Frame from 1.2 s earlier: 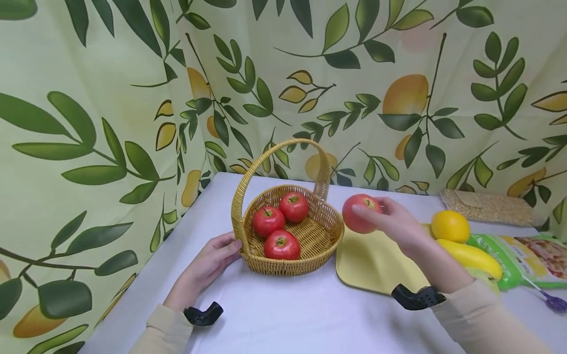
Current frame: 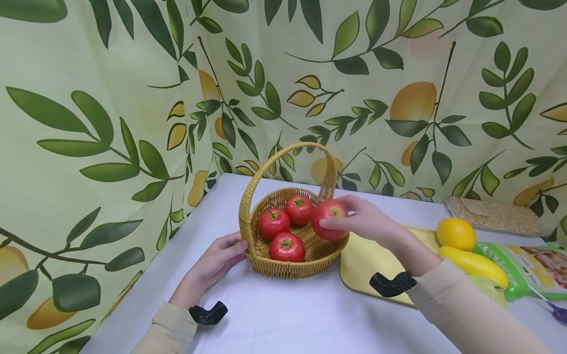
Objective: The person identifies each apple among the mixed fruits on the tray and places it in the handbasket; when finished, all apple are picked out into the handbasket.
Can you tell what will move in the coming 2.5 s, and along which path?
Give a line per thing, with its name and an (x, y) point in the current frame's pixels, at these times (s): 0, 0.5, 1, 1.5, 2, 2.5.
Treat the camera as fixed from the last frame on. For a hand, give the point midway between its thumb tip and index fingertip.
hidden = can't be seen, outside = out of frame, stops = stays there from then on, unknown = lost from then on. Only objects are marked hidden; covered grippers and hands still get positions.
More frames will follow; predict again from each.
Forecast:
red apple: (330, 219) (324, 227) (320, 236) (320, 238) stops
right hand: (330, 214) (322, 222) (317, 232) (315, 236) (315, 240) (317, 233)

